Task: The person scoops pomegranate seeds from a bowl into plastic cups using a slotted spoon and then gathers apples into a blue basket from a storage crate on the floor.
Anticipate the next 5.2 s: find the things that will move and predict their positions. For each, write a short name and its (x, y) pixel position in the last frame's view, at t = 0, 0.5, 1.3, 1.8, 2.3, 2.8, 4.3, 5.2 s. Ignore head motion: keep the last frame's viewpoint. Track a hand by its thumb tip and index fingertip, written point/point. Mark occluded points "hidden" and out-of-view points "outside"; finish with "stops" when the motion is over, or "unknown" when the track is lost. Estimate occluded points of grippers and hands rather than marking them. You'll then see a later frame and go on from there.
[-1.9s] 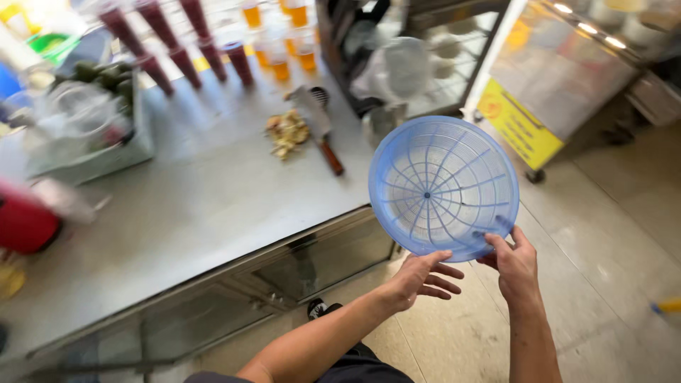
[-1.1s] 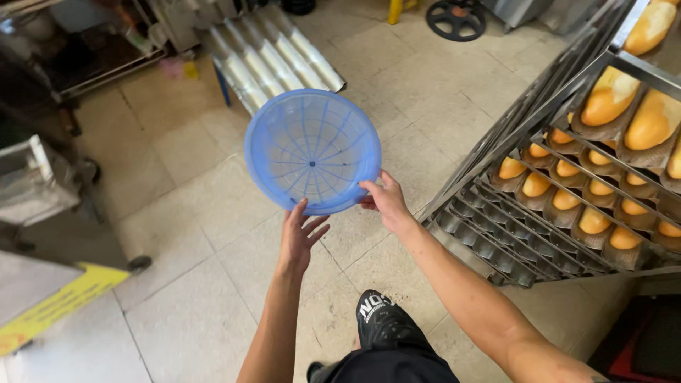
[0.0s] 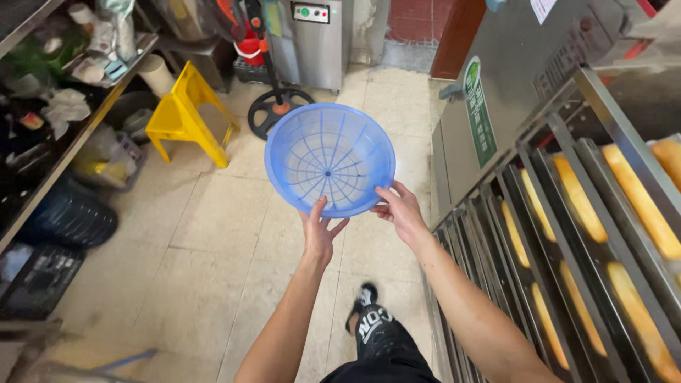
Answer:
blue plastic basket: (330, 161) (342, 21) outside outside outside outside outside outside
left hand: (323, 200)/(307, 192) (324, 35)/(322, 46) outside outside outside outside outside outside
right hand: (381, 188)/(379, 183) (388, 19)/(384, 23) outside outside outside outside outside outside

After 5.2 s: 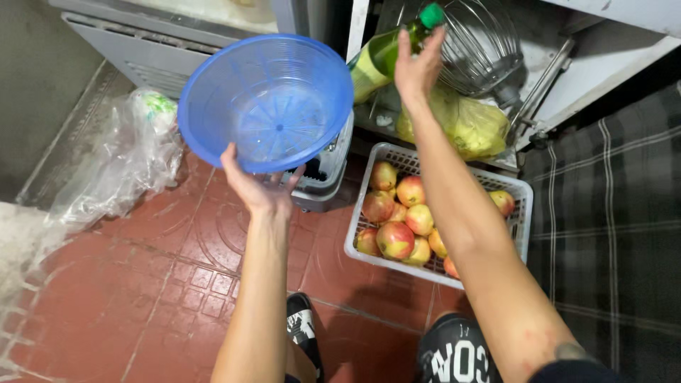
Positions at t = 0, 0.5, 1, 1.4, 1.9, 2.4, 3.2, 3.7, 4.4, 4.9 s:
blue plastic basket: (266, 103) (304, 157) (383, 220) (396, 232) stops
red-orange pomegranate: (395, 240) (395, 240) (460, 268) (446, 217) (410, 228) (416, 227) (412, 224) (414, 224) stops
yellow-orange pomegranate: (439, 243) (439, 243) (439, 243) (439, 243) (439, 243) (472, 204) (405, 240) (416, 234) (409, 242) (414, 243)
yellow-pink pomegranate: hidden hidden hidden (471, 276) (471, 276) (471, 276) (473, 245) (372, 245) (370, 230) (371, 231)
red and yellow pomegranate: (500, 203) (500, 203) (500, 203) (500, 203) (500, 203) (500, 203) (500, 203) (500, 203) (494, 204) (412, 271)
left hand: (230, 149)/(244, 139) (266, 191)/(276, 175) (342, 266)/(349, 252) (358, 265)/(360, 255) (358, 266)/(363, 257) (364, 267)/(368, 258) (364, 267)/(373, 257) (365, 269)/(364, 257) stops
right hand: (405, 33)/(444, 22) (397, 139)/(399, 131) (428, 235)/(422, 208) (428, 212)/(436, 170) (482, 234)/(485, 201) (461, 224)/(480, 193) (462, 255)/(478, 231) (376, 261)/(367, 235) (485, 214)/(492, 190) (420, 286)/(408, 245)

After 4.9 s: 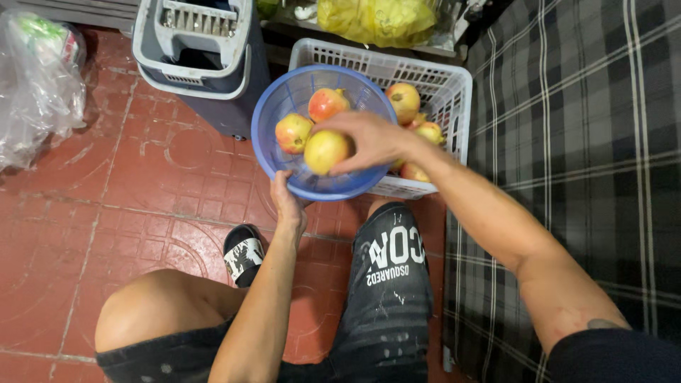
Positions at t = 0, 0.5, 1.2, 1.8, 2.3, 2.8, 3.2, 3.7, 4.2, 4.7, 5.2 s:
yellow-orange pomegranate: (344, 143) (349, 143) (348, 147) (351, 148) (351, 149) (352, 150) (352, 148) (353, 156) (358, 154) (357, 155) (352, 163)
red and yellow pomegranate: (326, 152) (313, 165) (312, 167) stops
pale yellow pomegranate: (429, 134) (429, 134) (429, 134) (415, 128) (312, 84) (305, 91) (304, 90) (305, 89) (304, 89) (300, 91) (301, 80)
large red-yellow pomegranate: (416, 171) (416, 171) (416, 171) (416, 171) (416, 171) (416, 171) (411, 149) (329, 120) (328, 126) (323, 129) (327, 117)
large yellow-orange pomegranate: (402, 102) (402, 102) (402, 102) (402, 102) (402, 102) (402, 102) (402, 102) (402, 102) (403, 95) (419, 79) (251, 118)
right hand: (338, 168)/(320, 126) (392, 135)/(395, 127) (372, 127)/(360, 81) (417, 138)/(424, 116) (318, 104)/(312, 56) (403, 156)/(407, 145) (413, 167)/(421, 145) (340, 137)/(331, 87) (386, 96)/(417, 84) (401, 86)/(440, 57) (261, 147)/(251, 82)

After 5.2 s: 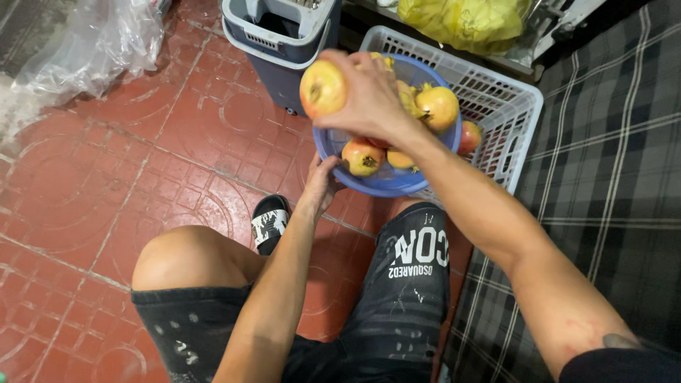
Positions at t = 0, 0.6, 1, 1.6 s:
blue plastic basket: (387, 128) (383, 128) (346, 133) (355, 121)
red-orange pomegranate: (401, 91) (395, 92) (355, 96) (363, 84)
yellow-orange pomegranate: (402, 159) (407, 153) (373, 156) (384, 143)
red and yellow pomegranate: (363, 156) (362, 162) (330, 170) (341, 159)
golden-orange pomegranate: (436, 109) (431, 108) (389, 110) (400, 97)
pale yellow pomegranate: (379, 64) (368, 77) (324, 86) (330, 75)
large red-yellow pomegranate: (399, 104) (393, 119) (353, 128) (361, 116)
large yellow-orange pomegranate: (325, 89) (332, 106) (285, 119) (297, 110)
red and green pomegranate: hidden hidden (439, 163) (468, 137)
left hand: (339, 159)/(340, 147) (337, 167)/(335, 151) (304, 179)/(299, 155) (316, 168)/(310, 148)
right hand: (324, 121)/(331, 55) (455, 68)/(460, 54) (434, 166)/(448, 143) (452, 158)/(481, 122)

